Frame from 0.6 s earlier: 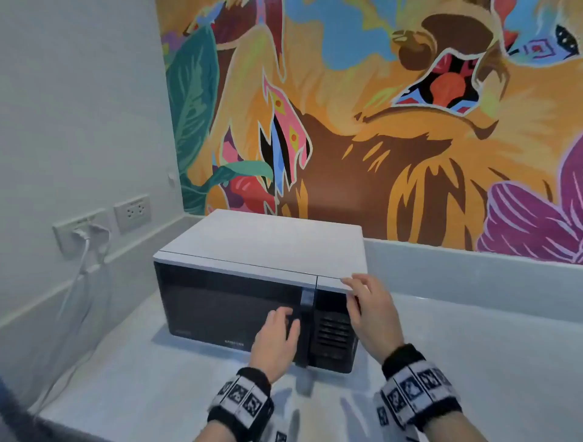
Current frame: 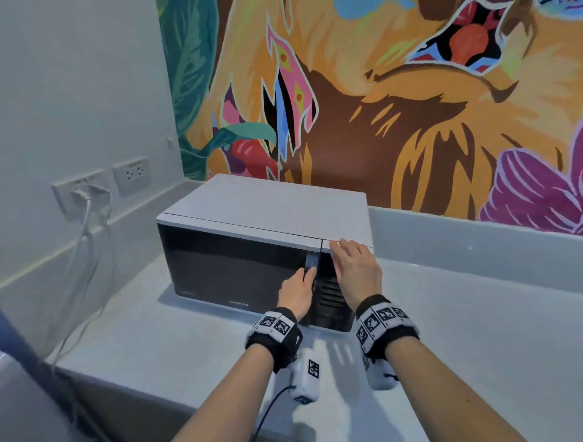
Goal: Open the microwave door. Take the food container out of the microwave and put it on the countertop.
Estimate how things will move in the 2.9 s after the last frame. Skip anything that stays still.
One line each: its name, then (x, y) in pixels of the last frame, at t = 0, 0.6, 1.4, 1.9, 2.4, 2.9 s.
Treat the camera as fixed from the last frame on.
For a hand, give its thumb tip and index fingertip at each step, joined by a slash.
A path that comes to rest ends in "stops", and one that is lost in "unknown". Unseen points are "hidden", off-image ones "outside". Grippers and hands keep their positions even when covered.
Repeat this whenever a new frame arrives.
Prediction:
black microwave door: (239, 271) (235, 285) (108, 313) (99, 316) stops
translucent lidded food container: hidden hidden (258, 258) (258, 258) (257, 263) (267, 306)
left hand: (314, 267)/(315, 285) (318, 268)/(310, 247) (140, 363)/(100, 339) (248, 269)/(248, 266) (236, 256)/(233, 260) (260, 292)/(236, 281)
right hand: (335, 265)/(333, 253) (336, 273)/(331, 254) (272, 319)/(263, 313) (269, 267)/(274, 266) (277, 264)/(275, 263) (286, 301)/(288, 303)

